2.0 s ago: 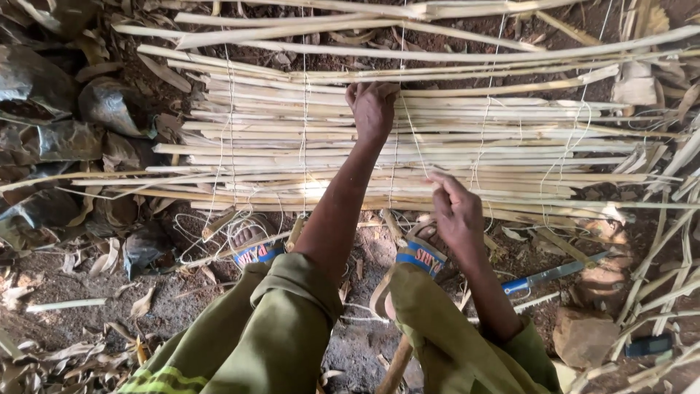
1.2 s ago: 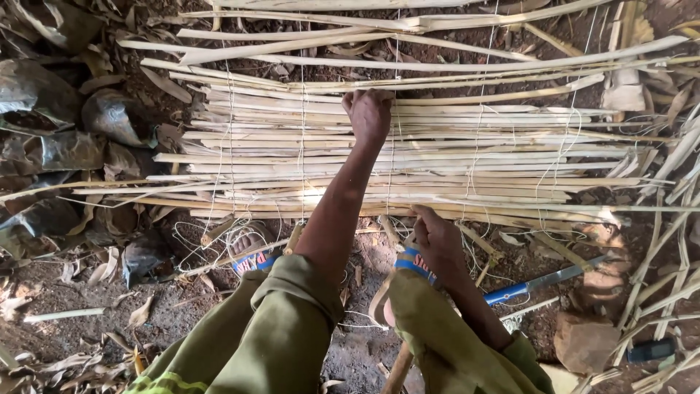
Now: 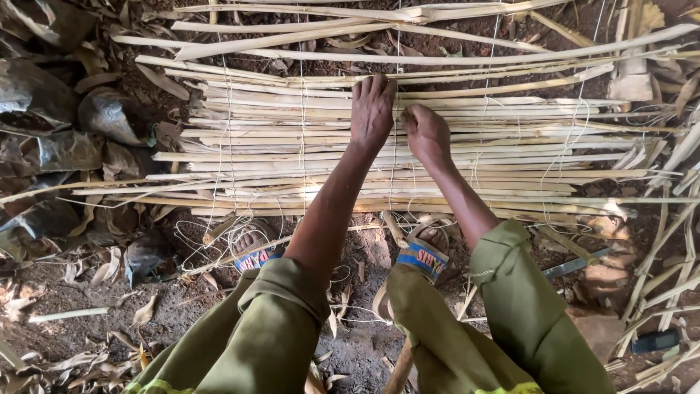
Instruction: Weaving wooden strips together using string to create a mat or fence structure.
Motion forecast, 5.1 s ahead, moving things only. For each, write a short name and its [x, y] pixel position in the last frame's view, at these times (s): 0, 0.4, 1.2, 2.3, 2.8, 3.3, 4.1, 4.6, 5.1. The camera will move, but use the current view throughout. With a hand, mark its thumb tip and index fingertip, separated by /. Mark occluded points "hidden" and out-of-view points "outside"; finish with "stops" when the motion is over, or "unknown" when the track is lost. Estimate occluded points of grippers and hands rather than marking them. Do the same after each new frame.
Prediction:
white binding string: [402, 112] [409, 100] [404, 86] [398, 89] [398, 94] [396, 87] [403, 93] [416, 112] [430, 107]
right hand: [410, 120]/[404, 119] [416, 103]/[413, 98] [412, 86]/[412, 87] [406, 92]/[399, 84] [406, 95]/[405, 86] [401, 90]/[401, 88] [404, 105]/[405, 108] [418, 135]/[414, 134] [459, 119]/[447, 104]

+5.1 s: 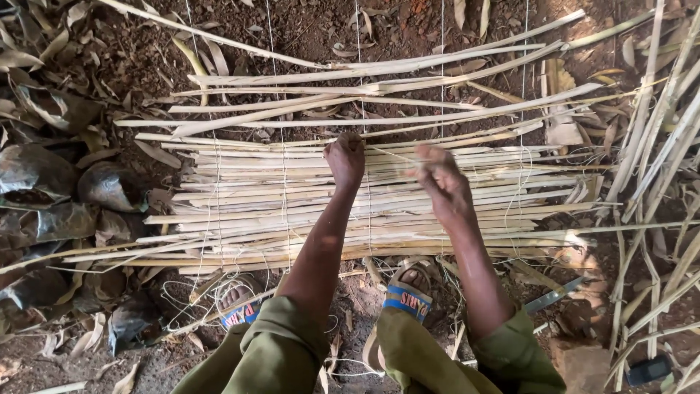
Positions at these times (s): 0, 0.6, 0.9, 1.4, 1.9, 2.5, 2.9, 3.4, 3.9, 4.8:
white binding string: [394, 155] [378, 167] [377, 181] [375, 188] [393, 139] [380, 146] [368, 117] [375, 131] stops
right hand: [419, 164]/[409, 151] [391, 182]/[386, 181] [385, 203]/[381, 199] [387, 212]/[385, 210] [402, 142]/[407, 145] [383, 149]/[379, 147] [377, 119]/[372, 117] [381, 130]/[380, 129] [374, 131]/[374, 132] [375, 142]/[370, 136]

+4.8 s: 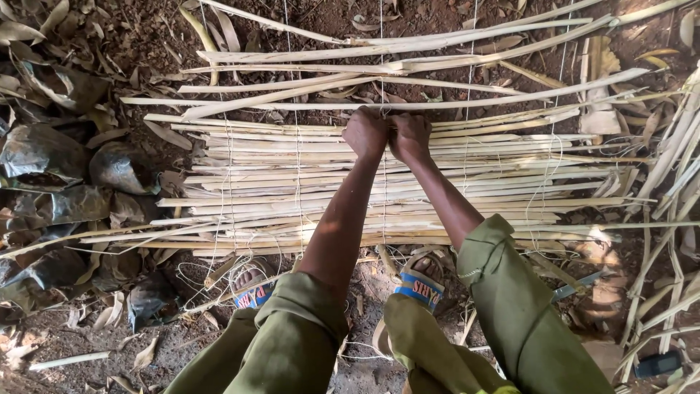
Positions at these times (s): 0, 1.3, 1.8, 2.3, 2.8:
white binding string: [388, 120] [391, 126] [397, 113] [395, 124] [414, 146]
left hand: [376, 121]/[378, 123] [383, 127]/[391, 117] [376, 123]/[383, 120] stops
right hand: [391, 132]/[386, 125] [397, 120]/[399, 125] [405, 132]/[406, 130] [398, 156]/[406, 156] [431, 175]/[434, 179]

